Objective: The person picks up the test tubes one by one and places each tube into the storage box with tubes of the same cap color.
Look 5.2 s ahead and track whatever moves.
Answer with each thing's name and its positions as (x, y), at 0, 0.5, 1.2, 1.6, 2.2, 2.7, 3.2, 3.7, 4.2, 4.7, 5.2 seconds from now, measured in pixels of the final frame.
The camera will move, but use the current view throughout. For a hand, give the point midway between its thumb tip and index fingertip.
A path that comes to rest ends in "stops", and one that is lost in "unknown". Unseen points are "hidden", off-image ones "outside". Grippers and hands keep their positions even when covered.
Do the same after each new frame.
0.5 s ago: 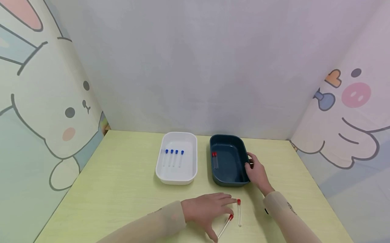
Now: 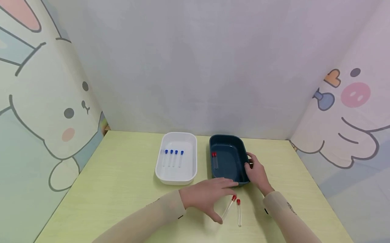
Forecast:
red-capped test tube: (229, 207) (230, 190) (231, 169) (231, 159) (229, 155) (226, 157) (225, 156) (223, 157) (221, 158) (219, 159) (218, 161)
left hand: (231, 213) (233, 194) (234, 170) (233, 160) (230, 156) (227, 158) (227, 157) (224, 159) (222, 161) (220, 163) (225, 157)

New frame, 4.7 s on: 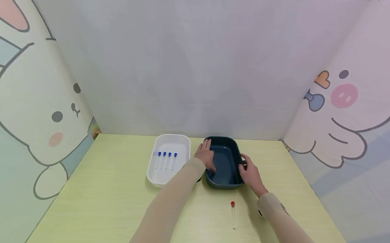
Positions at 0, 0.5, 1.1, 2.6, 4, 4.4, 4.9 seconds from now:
left hand: (215, 165) (219, 159) (220, 155) (233, 191) (237, 220) (236, 221) (239, 223)

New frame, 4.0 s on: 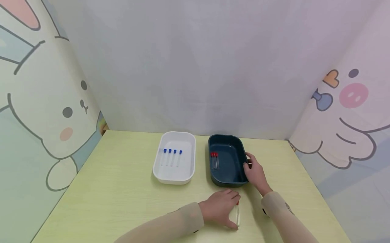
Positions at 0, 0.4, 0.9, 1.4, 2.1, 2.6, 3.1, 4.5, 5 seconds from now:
red-capped test tube: (238, 214) (238, 214) (240, 214) (242, 209) (237, 184) (232, 159) (228, 149) (222, 159) (221, 161)
left hand: (240, 216) (239, 218) (242, 220) (245, 213) (241, 186) (235, 160) (230, 149) (224, 161) (224, 160)

